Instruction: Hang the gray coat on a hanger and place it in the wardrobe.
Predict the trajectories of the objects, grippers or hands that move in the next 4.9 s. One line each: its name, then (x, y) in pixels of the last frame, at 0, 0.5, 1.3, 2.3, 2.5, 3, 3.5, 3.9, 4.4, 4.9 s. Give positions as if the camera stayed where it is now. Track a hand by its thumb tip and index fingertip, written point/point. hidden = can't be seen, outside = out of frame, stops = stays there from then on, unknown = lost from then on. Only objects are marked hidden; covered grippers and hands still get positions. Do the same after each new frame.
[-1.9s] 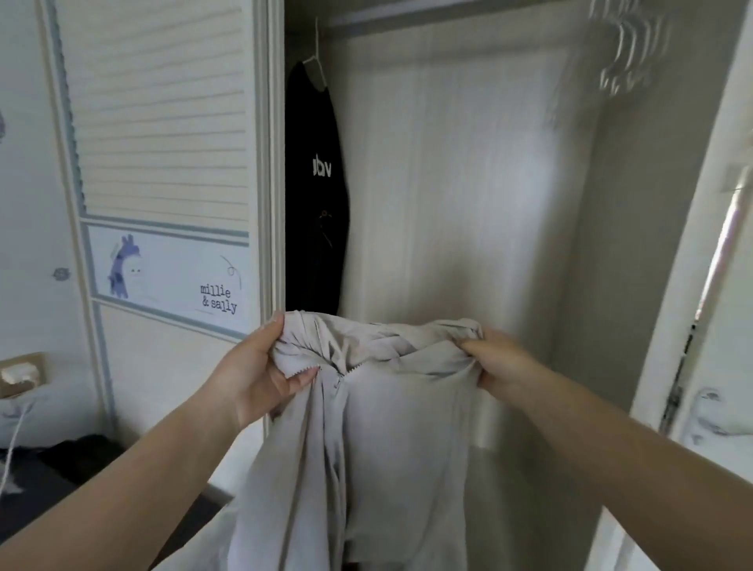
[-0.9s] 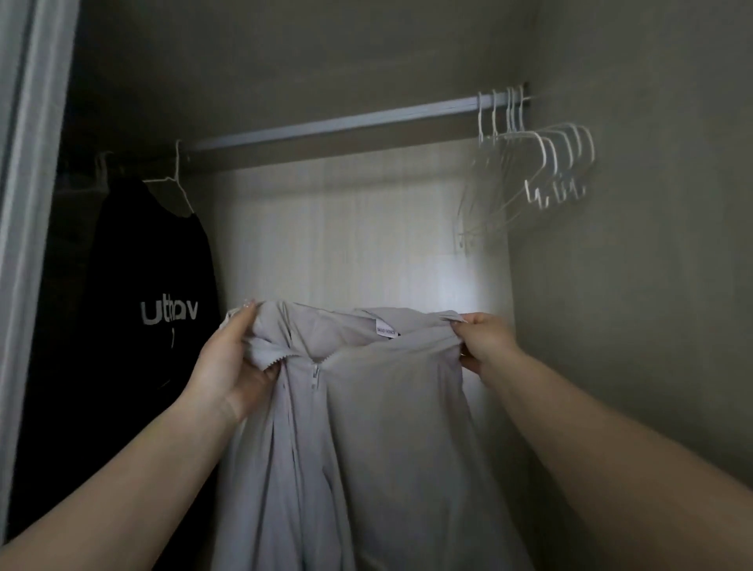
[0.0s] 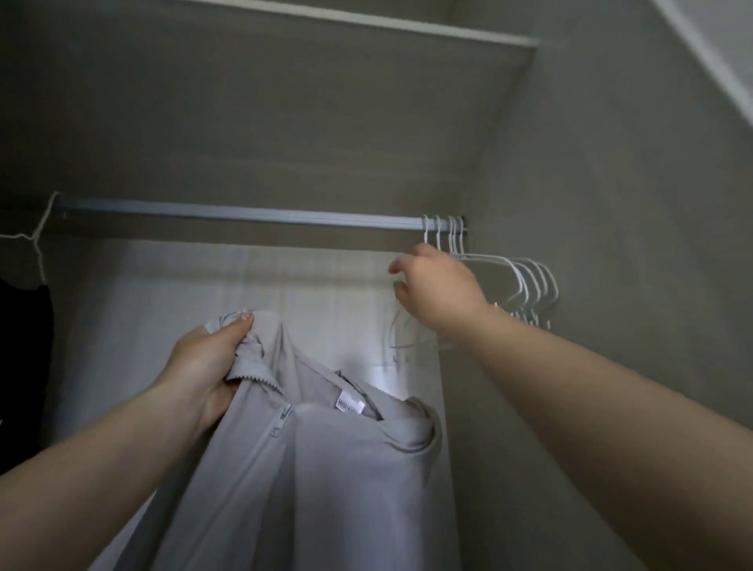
gray zip-up coat: (300, 465) (295, 466) outside outside outside outside outside outside outside outside
white wire hanger: (453, 288) (450, 304) (282, 354) (239, 493) (227, 521) outside (210, 570) outside outside outside
left hand: (252, 314)/(258, 317) (261, 321)/(270, 326) (141, 432)/(156, 422) (48, 514)/(65, 510) (89, 501)/(103, 499) (157, 478)/(158, 484) (151, 473)/(150, 481) (84, 492)/(84, 498) (88, 555)/(96, 551) (181, 558)/(188, 552)
right hand: (400, 276)/(391, 263) (480, 257)/(466, 247) (400, 348)/(376, 327) (366, 464)/(328, 445) (349, 484)/(310, 460) (303, 539)/(277, 508) outside outside outside outside

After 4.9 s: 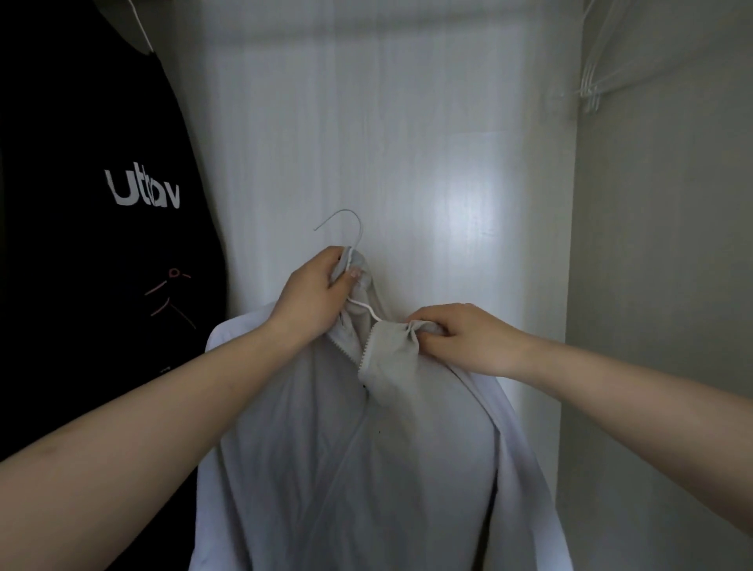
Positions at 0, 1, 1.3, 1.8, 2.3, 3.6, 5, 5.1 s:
gray zip-up coat: (376, 441) (381, 441) (391, 443) (376, 439) (383, 440) (304, 277) (157, 151) (157, 149)
white wire hanger: (359, 312) (372, 308) (377, 293) (387, 289) (370, 279) (279, 75) outside outside
left hand: (353, 265)/(357, 263) (319, 289)/(288, 312) (324, 278)/(302, 304) (291, 246)/(295, 280) (307, 279)/(320, 271) (263, 117)/(285, 128) (100, 6)/(111, 6) (107, 11)/(121, 5)
right hand: (411, 331)/(401, 339) (453, 314)/(480, 320) (435, 315)/(434, 297) (448, 299)/(446, 318) (449, 313)/(438, 294) (256, 124)/(249, 135) outside outside

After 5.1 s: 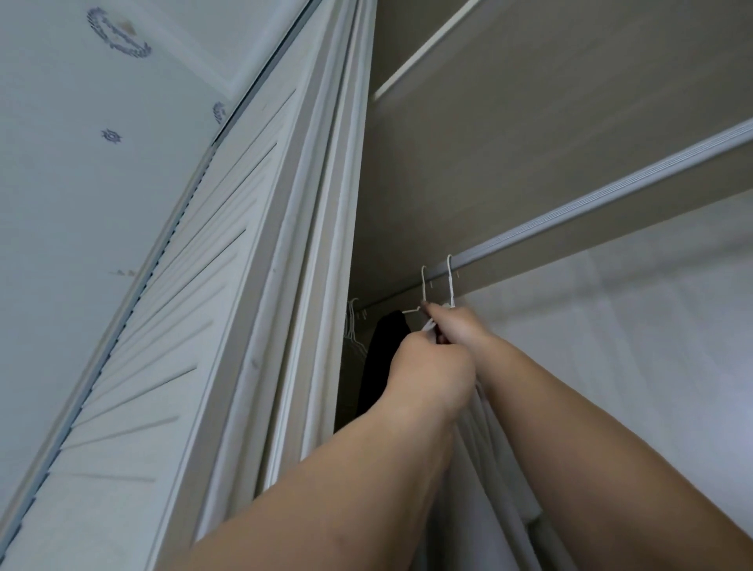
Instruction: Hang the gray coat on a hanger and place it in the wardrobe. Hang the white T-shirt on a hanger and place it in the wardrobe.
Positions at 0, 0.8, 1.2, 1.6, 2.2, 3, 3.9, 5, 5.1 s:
gray zip-up coat: (485, 483) outside outside outside hidden hidden hidden hidden hidden
white wire hanger: (451, 300) (512, 281) (512, 281) (512, 281) hidden hidden hidden hidden hidden
left hand: (454, 355)/(458, 344) (488, 424)/(457, 358) unknown
right hand: (421, 301)/(432, 326) (582, 364)/(589, 347) outside unknown

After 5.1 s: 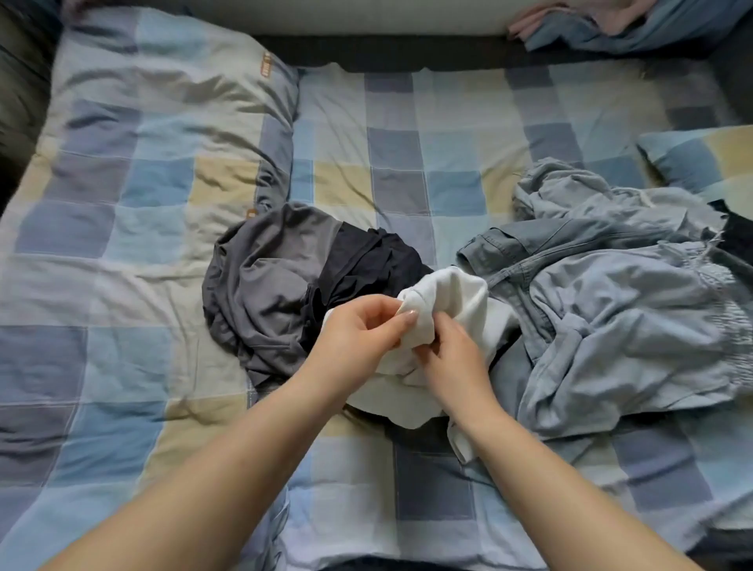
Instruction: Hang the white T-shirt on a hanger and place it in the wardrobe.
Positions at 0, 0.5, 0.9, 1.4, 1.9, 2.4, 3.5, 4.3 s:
white T-shirt: (429, 336) (453, 241) (623, 195) outside outside hidden hidden hidden
left hand: (413, 311)/(419, 316) (420, 211)/(357, 95) unknown
right hand: (408, 334)/(413, 328) outside unknown

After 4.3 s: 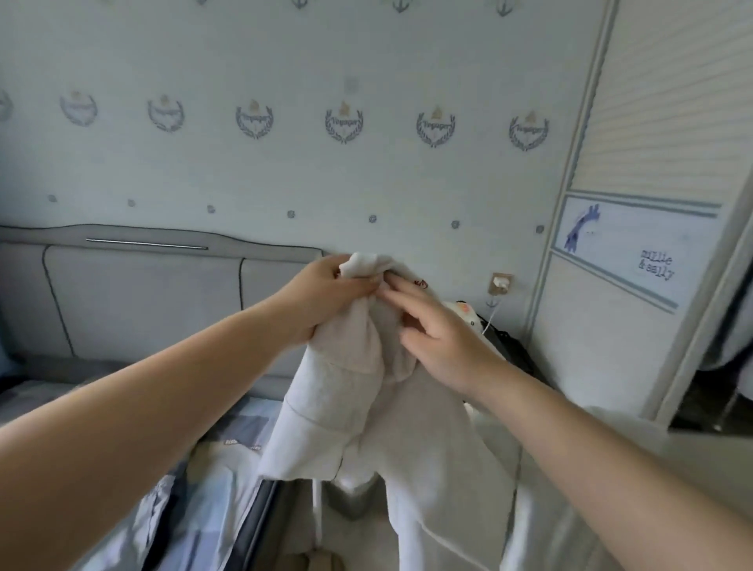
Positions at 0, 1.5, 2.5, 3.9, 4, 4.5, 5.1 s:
white T-shirt: (388, 424) (705, 408) outside outside outside outside outside
left hand: (382, 280)/(383, 274) (733, 309)/outside outside outside outside outside outside
right hand: (398, 329)/(366, 286) outside outside unknown

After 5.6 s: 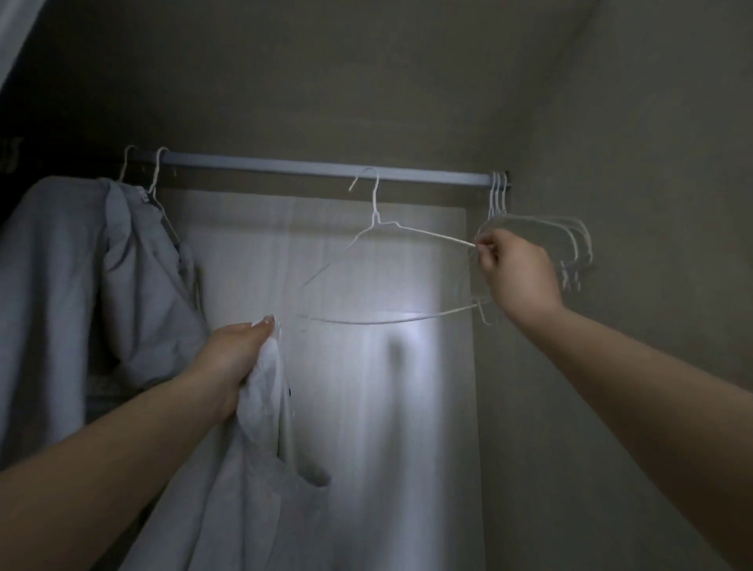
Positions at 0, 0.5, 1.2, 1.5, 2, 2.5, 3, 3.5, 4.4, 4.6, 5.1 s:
white T-shirt: (241, 483) outside outside outside outside outside outside outside outside outside outside
white wire hanger: (388, 271) (312, 416) (297, 428) (290, 466) (281, 491) (292, 517) (204, 525) (248, 545) (301, 517) (310, 515) (312, 479)
left hand: (274, 316)/(281, 329) (154, 433)/(160, 434) (115, 488)/(141, 475) (186, 462)/(204, 462) (239, 438)/(240, 457) (255, 447)/(246, 473) (173, 470)/(176, 495) (229, 504)/(229, 527) (205, 529)/(195, 545) (209, 521)/(174, 556) (238, 475)/(210, 502)
right hand: (483, 243)/(476, 243) (425, 387)/(410, 392) (426, 396)/(412, 400) (404, 424)/(387, 427) (406, 477)/(391, 478) outside outside outside outside outside outside

